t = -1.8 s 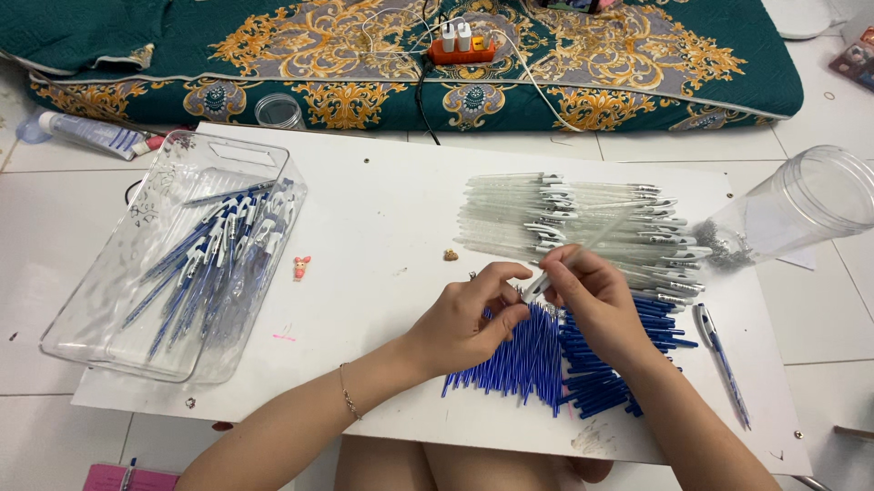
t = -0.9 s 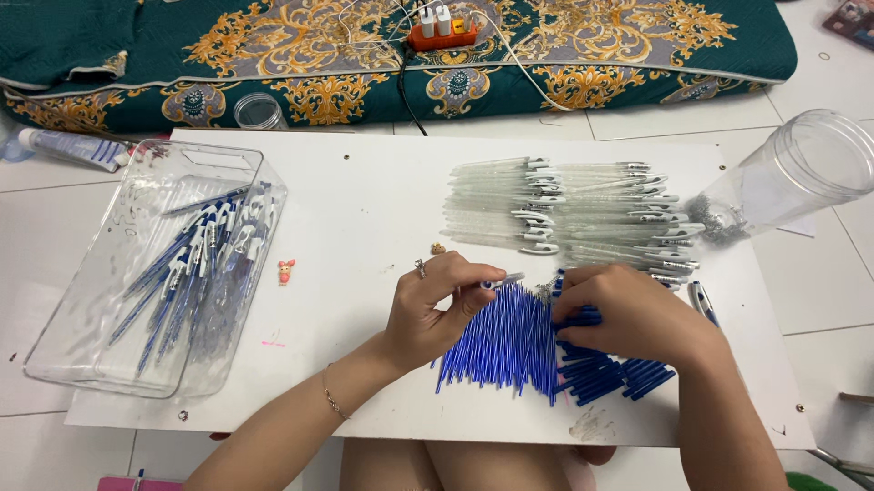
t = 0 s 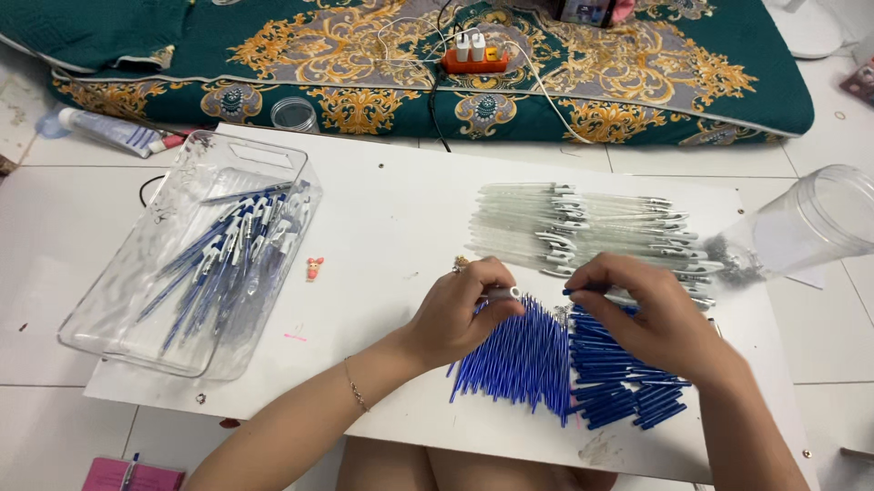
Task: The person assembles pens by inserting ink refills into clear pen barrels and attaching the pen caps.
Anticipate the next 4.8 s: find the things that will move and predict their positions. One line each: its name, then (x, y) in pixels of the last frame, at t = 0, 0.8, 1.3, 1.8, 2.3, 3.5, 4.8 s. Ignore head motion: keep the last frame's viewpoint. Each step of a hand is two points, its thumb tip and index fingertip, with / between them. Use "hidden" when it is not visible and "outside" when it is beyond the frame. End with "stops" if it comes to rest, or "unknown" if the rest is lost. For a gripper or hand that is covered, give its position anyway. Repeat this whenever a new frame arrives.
clear pen barrel with white clip: (494, 293) (506, 283) (510, 289) (502, 278) (505, 290) (298, 290) hidden
dark blue pen cap piece: (582, 293) (570, 288) (554, 298) (559, 283) (551, 295) hidden hidden
left hand: (520, 302)/(507, 289) (514, 281)/(522, 271) (514, 287)/(522, 280) (507, 273)/(517, 267) (513, 289)/(523, 268) (341, 290)/(348, 283) (482, 253)/(493, 252)
right hand: (581, 294)/(567, 294) (578, 283)/(562, 286) (552, 292)/(541, 281) (564, 286)/(561, 269) (549, 291)/(545, 287) (562, 314)/(558, 306) (564, 317)/(566, 313)

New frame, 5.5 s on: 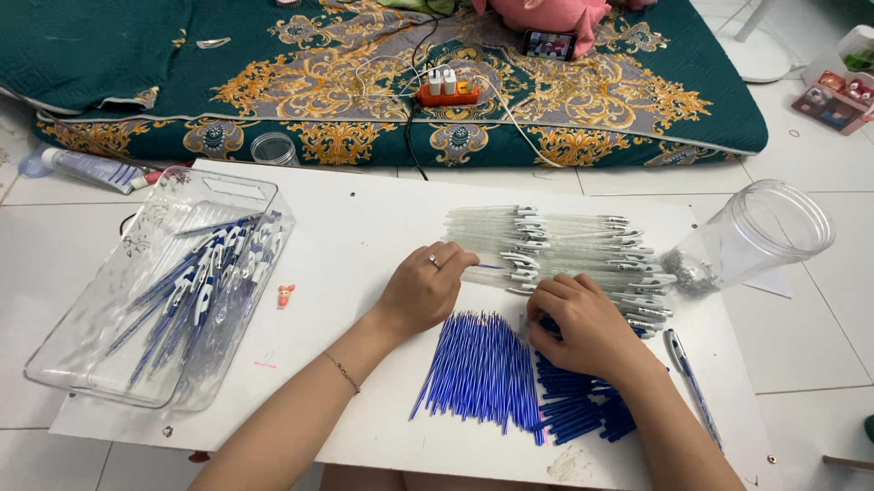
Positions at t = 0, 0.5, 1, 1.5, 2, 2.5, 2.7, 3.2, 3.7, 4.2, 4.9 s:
blue ink refill: (478, 266) (489, 282) (491, 286) (486, 294) (490, 308) (487, 300) (489, 312) (488, 302) (492, 301) (488, 288) (488, 280)
left hand: (452, 267)/(477, 261) (467, 281)/(481, 279) (473, 285)/(483, 284) (495, 313)/(499, 291) (501, 312)/(499, 309) (503, 307)/(498, 304) (496, 316)/(488, 311) (493, 309)/(486, 305) (499, 311)/(499, 294) (487, 289)/(487, 288) (482, 281)/(486, 284)
right hand: (530, 327)/(541, 325) (555, 297)/(557, 301) (532, 293)/(533, 296) (520, 311)/(523, 311) (517, 307)/(514, 320) (529, 297)/(533, 324) (528, 300)/(534, 305) (535, 307)/(537, 313) (515, 308)/(511, 303) (524, 292)/(524, 287) (550, 278)/(549, 272)

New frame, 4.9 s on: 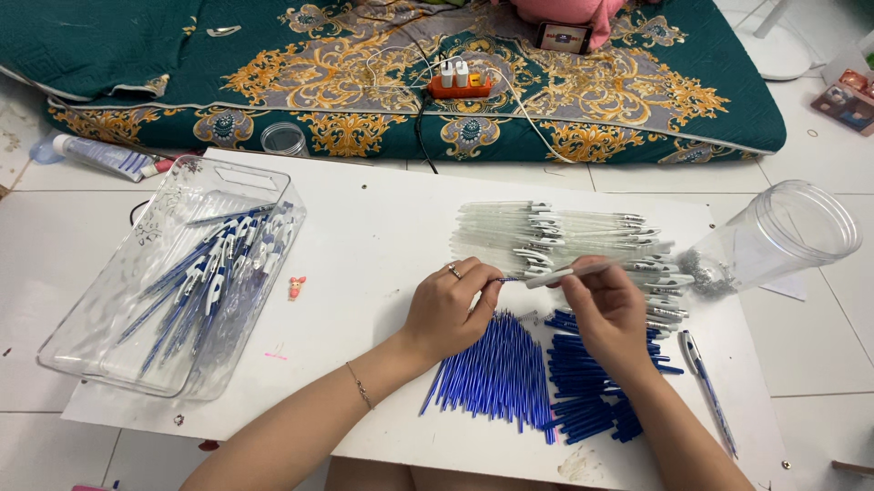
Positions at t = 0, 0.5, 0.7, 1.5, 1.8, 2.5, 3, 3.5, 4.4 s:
clear pen barrel with white clip: (568, 273) (549, 283) (518, 295) (494, 266) (501, 271) (496, 277) (487, 293) (480, 291) (471, 285)
dark blue pen cap piece: hidden hidden hidden (571, 324) (572, 328) (560, 296) (550, 293) (537, 303) (534, 296)
left hand: (496, 280)/(500, 282) (498, 286)/(511, 277) (506, 303)/(534, 284) (473, 280)/(505, 250) (499, 286)/(513, 264) (506, 286)/(509, 273) (510, 297)/(514, 284) (510, 300)/(514, 295) (504, 294)/(508, 286)
right hand: (566, 278)/(565, 271) (539, 290)/(542, 283) (522, 294)/(521, 289) (556, 332)/(558, 325) (552, 336)/(561, 332) (553, 295)/(548, 291) (549, 291)/(541, 287) (545, 298)/(533, 304) (532, 306)/(533, 280)

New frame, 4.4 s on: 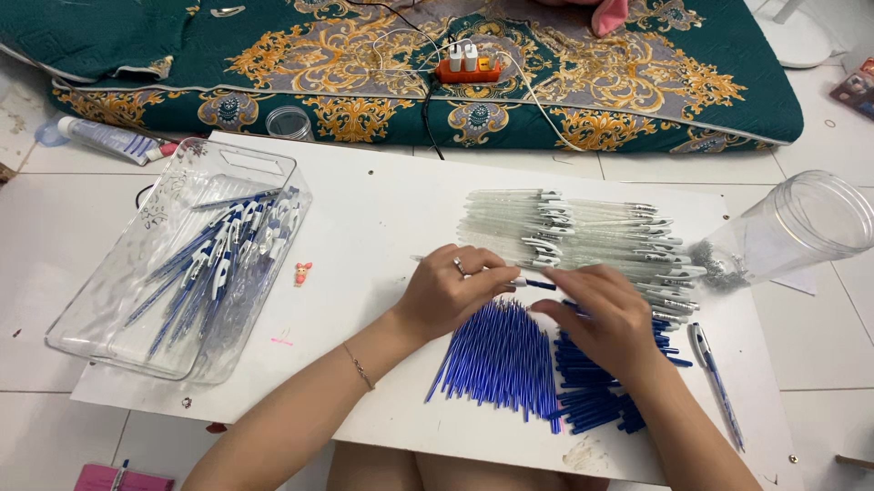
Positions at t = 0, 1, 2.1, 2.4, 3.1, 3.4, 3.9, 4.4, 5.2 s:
clear pen barrel with white clip: (478, 273) (432, 232) (439, 245) (440, 250) (218, 224) (196, 261) stops
dark blue pen cap piece: (542, 285) (488, 229) (498, 242) (498, 242) hidden hidden hidden hidden hidden
left hand: (512, 282)/(516, 275) (478, 233)/(482, 223) (485, 245)/(485, 236) (484, 246)/(488, 235) (270, 207)/(262, 196) (402, 218)/(412, 209) (483, 308)/(481, 297) (503, 343)/(502, 305) (519, 360)/(503, 301)
right hand: (540, 295)/(542, 269) (541, 306)/(536, 299) (550, 308)/(548, 310) (546, 314)/(552, 313) (542, 308)/(545, 307) (553, 296)/(553, 291) (549, 299)/(547, 298) (537, 291)/(534, 284) (534, 293)/(527, 289)

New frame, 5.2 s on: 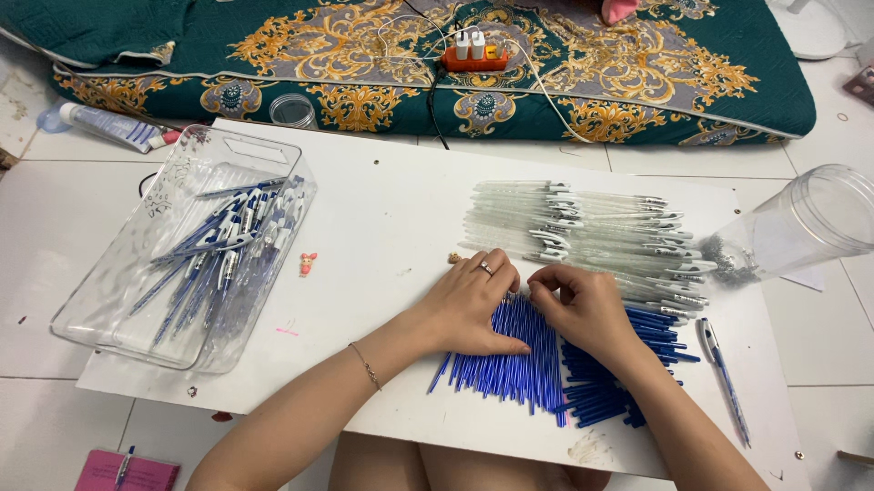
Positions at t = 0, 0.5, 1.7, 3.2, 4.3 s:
blue ink refill: hidden hidden hidden (559, 330) (596, 236)
left hand: (524, 352)/(509, 293) (521, 348)/(512, 295) (523, 383)/(526, 388) (544, 371)/(547, 379) (483, 254)/(486, 241)
right hand: (540, 285)/(534, 281) (539, 286)/(531, 285) (550, 295)/(547, 302) (555, 287)/(548, 298) (605, 238)/(599, 235)

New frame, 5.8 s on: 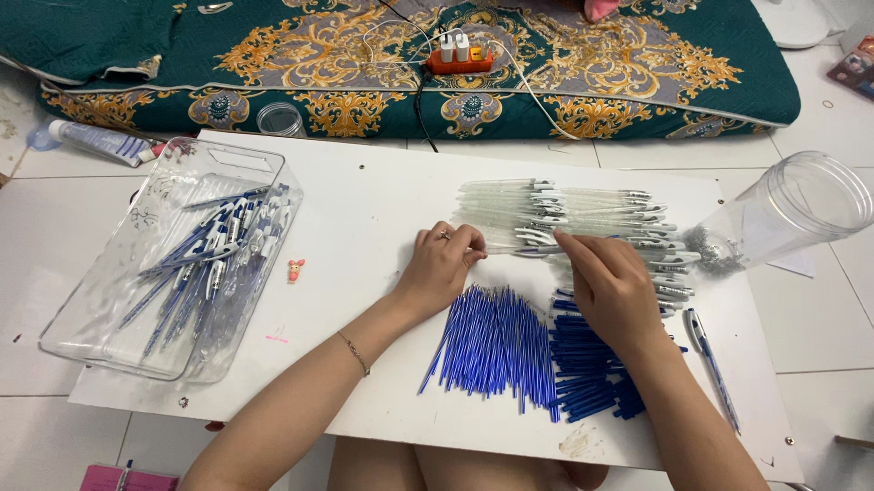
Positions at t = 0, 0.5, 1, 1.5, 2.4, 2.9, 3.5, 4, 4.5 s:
clear pen barrel with white clip: (511, 250) (499, 221) (504, 226) (510, 245) (509, 245) (508, 247) (512, 250) stops
blue ink refill: (549, 237) (497, 222) (501, 227) (502, 244) (502, 243) (502, 246) (506, 248) stops
dark blue pen cap piece: hidden (573, 305) (573, 307) (593, 249) (574, 256) (570, 260) (576, 265) (565, 266) (568, 271)
left hand: (482, 253)/(479, 252) (471, 236)/(484, 228) (476, 240)/(489, 232) (484, 247)/(495, 241) (476, 234)/(475, 240) (469, 232)/(472, 242) (473, 234)/(476, 243) (469, 233)/(473, 242) (478, 235)/(480, 244)
right hand: (576, 253)/(555, 237) (569, 314)/(565, 305) (556, 314)/(568, 307) (589, 246)/(578, 242) (584, 255)/(577, 252) (566, 260)/(561, 246) (557, 261)/(560, 233) (558, 267)/(557, 261) (560, 269)/(562, 256)

